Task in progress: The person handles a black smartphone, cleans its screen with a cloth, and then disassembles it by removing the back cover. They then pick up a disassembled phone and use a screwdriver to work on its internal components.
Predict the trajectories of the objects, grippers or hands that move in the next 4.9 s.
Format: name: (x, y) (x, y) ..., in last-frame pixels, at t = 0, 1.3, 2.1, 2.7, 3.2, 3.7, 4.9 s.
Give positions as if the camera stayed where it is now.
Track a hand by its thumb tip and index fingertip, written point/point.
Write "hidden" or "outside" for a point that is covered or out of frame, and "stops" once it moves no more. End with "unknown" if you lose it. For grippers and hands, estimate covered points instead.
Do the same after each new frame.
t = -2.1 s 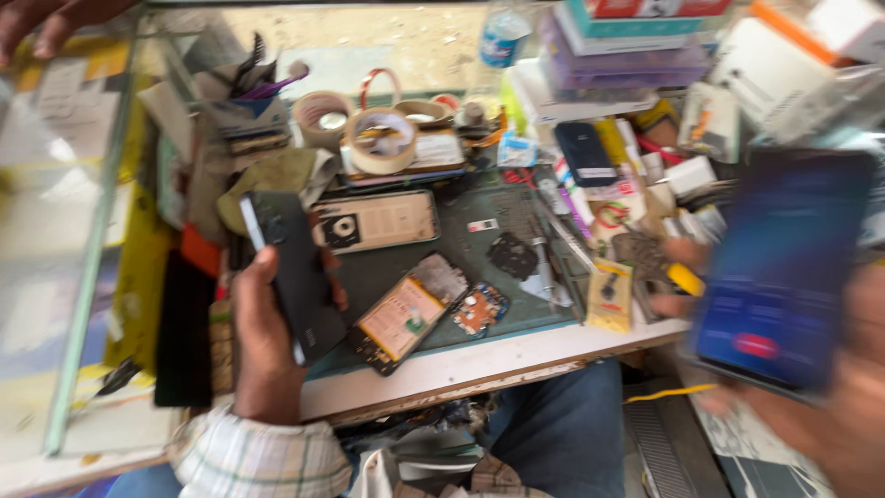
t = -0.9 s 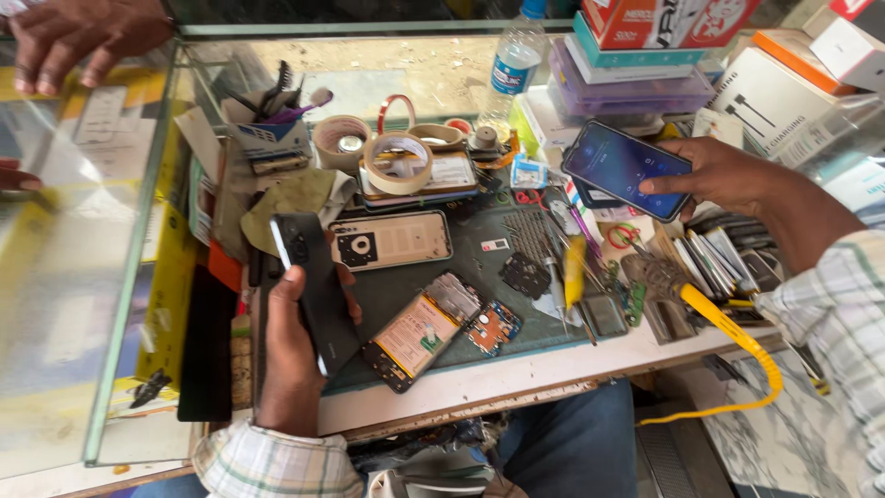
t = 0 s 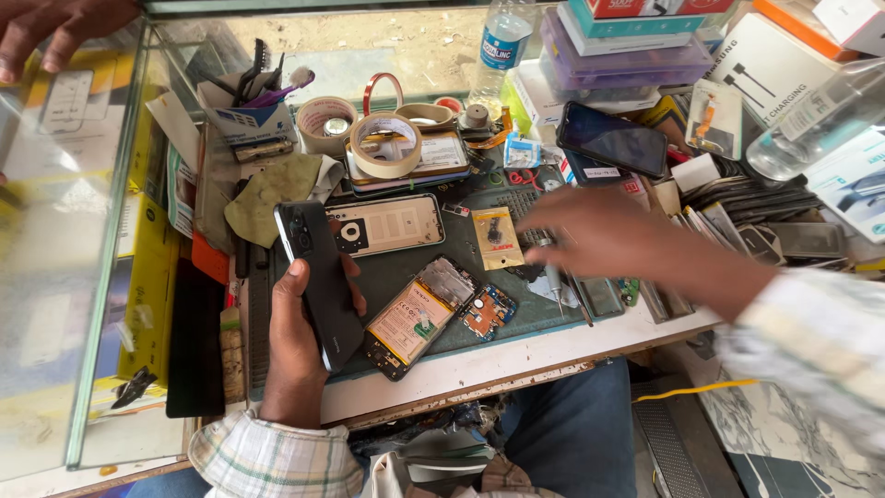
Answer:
black smartphone: (321, 284) (316, 281) (301, 283) (300, 288) (307, 287) (321, 296) (339, 297)
small yellow spare-part packet: (496, 237) (621, 238) (614, 186) stops
SIM ejector pin on a cord: hidden hidden hidden hidden hidden (560, 292) (607, 379)
left hand: (299, 264)/(337, 231) (296, 264)/(333, 230) (275, 268)/(318, 224) (273, 268)/(319, 228) (283, 268)/(327, 229) (303, 275)/(342, 241) (336, 280)/(334, 253)
right hand: (532, 264)/(520, 230) (635, 273)/(622, 241) (610, 292)/(605, 279) (570, 224)/(572, 220) (585, 270)/(597, 265) (551, 302)/(552, 284) (589, 384)/(597, 388)

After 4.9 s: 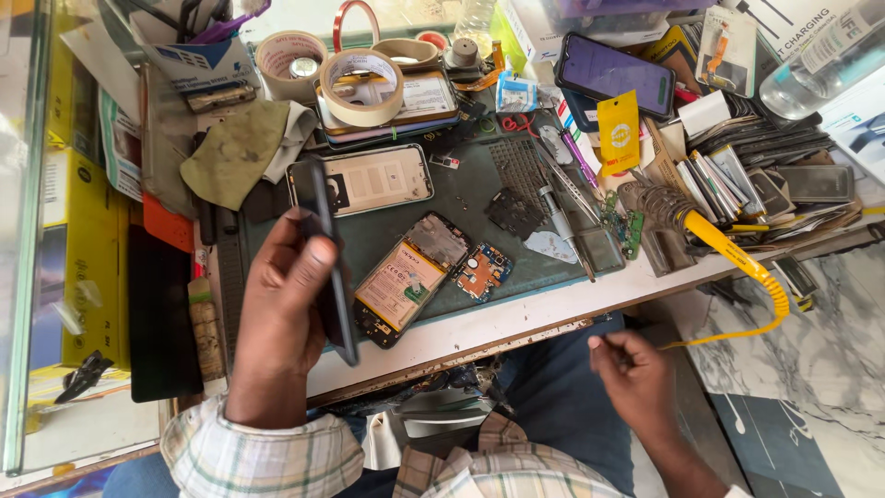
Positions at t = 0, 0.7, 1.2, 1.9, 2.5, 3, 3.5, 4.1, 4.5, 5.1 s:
black smartphone: (329, 260) (553, 473) (499, 428) (495, 462) (493, 473) (500, 469) stops
SIM ejector pin on a cord: (606, 336) (651, 450) (579, 481) (573, 456) (568, 434) (563, 438) (573, 426) (556, 428) (546, 432) (541, 441)
left hand: (325, 242)/(321, 213) outside/(553, 424) outside/(521, 423) outside/(505, 403) (472, 456)/(491, 438) (472, 450)/(499, 417) (477, 449)/(496, 425) (473, 492)/(523, 431) (466, 494)/(500, 428) outside/(502, 429)
right hand: (588, 342)/(596, 346) (623, 481)/(586, 455) (587, 473)/(557, 462) unknown

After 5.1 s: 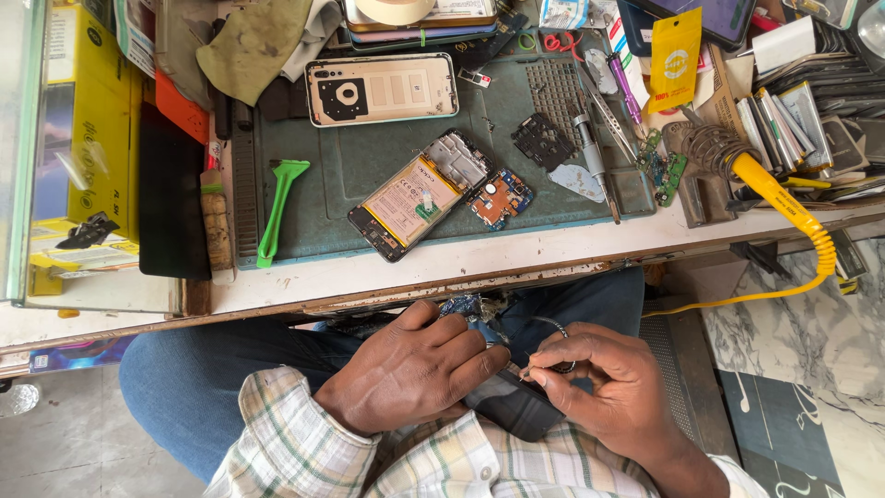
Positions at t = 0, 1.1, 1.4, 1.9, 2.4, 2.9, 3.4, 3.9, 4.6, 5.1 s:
black smartphone: (498, 394) (501, 390) (491, 390) (475, 403) (481, 403) (480, 407) (478, 408) (459, 403) (395, 415) (400, 414)
SIM card tray: hidden hidden hidden hidden (515, 371) (523, 378) (524, 383) (516, 344) outside outside
left hand: (457, 416)/(501, 353) (454, 418)/(510, 344) (448, 406)/(504, 338) (425, 419)/(473, 362) (428, 424)/(478, 364) (428, 423)/(477, 368) (425, 430)/(475, 369) (408, 439)/(462, 354) (379, 471)/(386, 353) (387, 471)/(390, 350)
right hand: (541, 377)/(535, 361) (585, 363)/(554, 329) (541, 374)/(533, 360) (524, 375)/(526, 359) (524, 376)/(522, 372) (534, 369)/(531, 372) (529, 375)/(524, 376) (524, 340)/(514, 336) outside (120, 106)/(120, 85)

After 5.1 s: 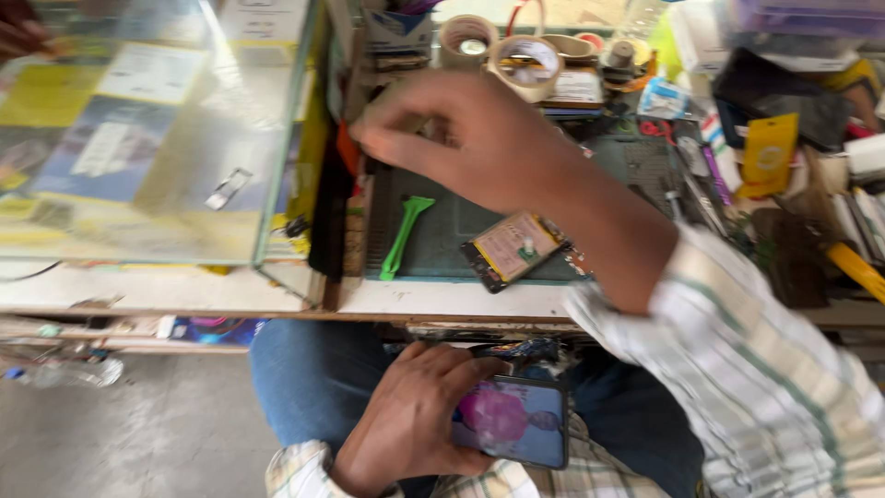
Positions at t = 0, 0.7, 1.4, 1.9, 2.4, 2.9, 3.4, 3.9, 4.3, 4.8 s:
black smartphone: (501, 419) (489, 370) (482, 368) (485, 370) (481, 373) (485, 368) (493, 367) (490, 369) (510, 373) (538, 380)
thin worn pry card, white on one side: hidden hidden hidden hidden hidden (689, 148) (685, 149) (682, 150) (716, 134) (646, 302)
left hand: (485, 468)/(496, 363) (479, 369)/(523, 339) (454, 346)/(517, 335) (458, 354)/(517, 338) (453, 352)/(516, 340) (468, 329)/(511, 328) (482, 332)/(510, 333) (478, 326)/(523, 335) (506, 345)/(522, 337) (541, 371)/(540, 346)
right hand: (385, 150)/(378, 137) (710, 266)/(714, 253) (761, 218)/(761, 200) (761, 206)/(764, 192) (669, 171)/(714, 171) (681, 168)/(721, 169) (690, 167)/(729, 161) (703, 167)/(727, 167) (729, 161)/(746, 162) (646, 324)/(669, 273)

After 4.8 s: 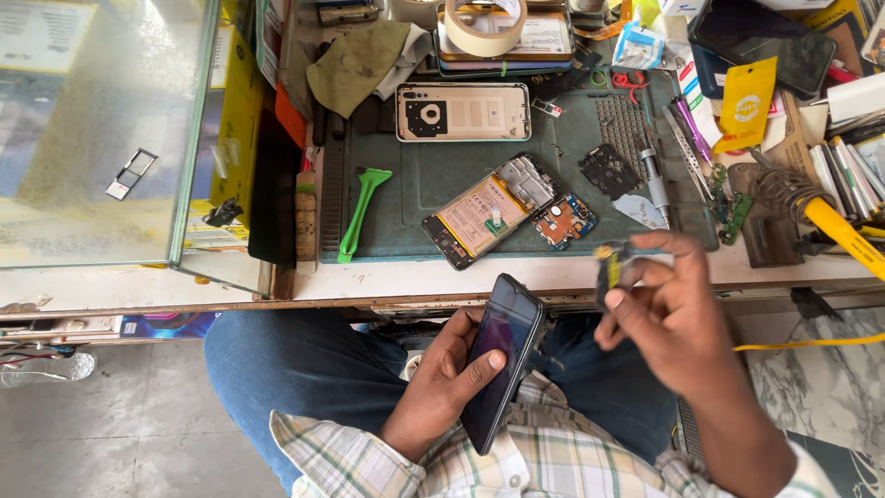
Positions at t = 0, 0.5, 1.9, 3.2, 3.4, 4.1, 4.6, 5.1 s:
black smartphone: (501, 362) (519, 371) (523, 400) (528, 402) (534, 402) (535, 401) (555, 412) (572, 423)
thin worn pry card, white on one side: (613, 273) (567, 301) (620, 413) (593, 448) (588, 449) (577, 441) (566, 407) (567, 379)
left hand: (502, 354)/(503, 325) (528, 378)/(514, 333) (508, 397)/(499, 373) (522, 400)/(514, 371) (526, 401)/(518, 376) (536, 403)/(526, 372) (558, 423)/(551, 377) (567, 424)/(567, 371)
right hand: (613, 297)/(637, 240) (581, 345)/(559, 329) (607, 431)/(600, 414) (596, 453)/(603, 435) (593, 454)/(600, 436) (588, 438)/(594, 426) (588, 411)/(593, 391) (590, 380)/(601, 369)

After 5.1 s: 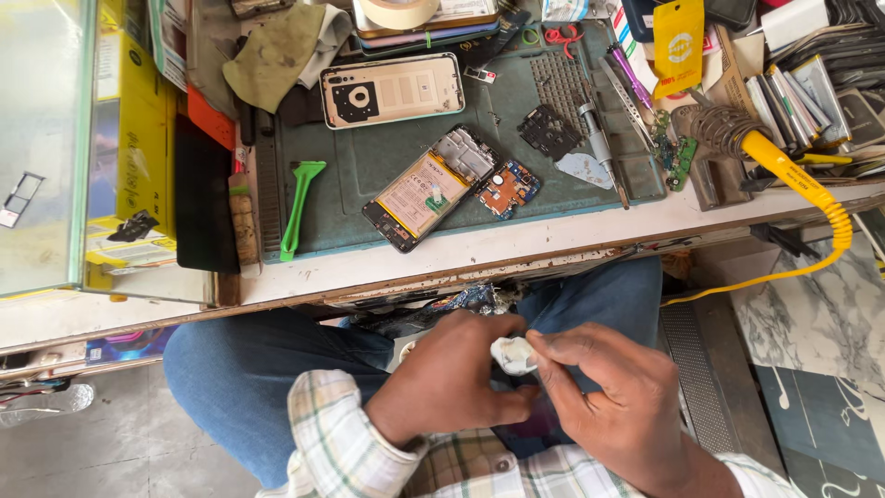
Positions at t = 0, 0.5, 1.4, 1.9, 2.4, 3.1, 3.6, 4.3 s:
black smartphone: (528, 398) (548, 396) (563, 377) (575, 396) (597, 419) (554, 422) (551, 431) (547, 432)
thin worn pry card, white on one side: (514, 356) (550, 342) (569, 341) (577, 374) (585, 403) (568, 406) (528, 419) (524, 420)
left hand: (522, 400)/(520, 346) (554, 396)/(548, 347) (603, 392)/(571, 335) (589, 435)/(561, 366) (604, 466)/(584, 394) (532, 452)/(526, 411) (541, 459)/(540, 410) (550, 453)/(541, 411)
right hand: (539, 353)/(546, 340) (576, 350)/(579, 333) (613, 334)/(602, 314) (612, 370)/(597, 345) (626, 391)/(596, 380) (608, 402)/(578, 388) (563, 413)/(539, 400) (561, 429)/(541, 405)

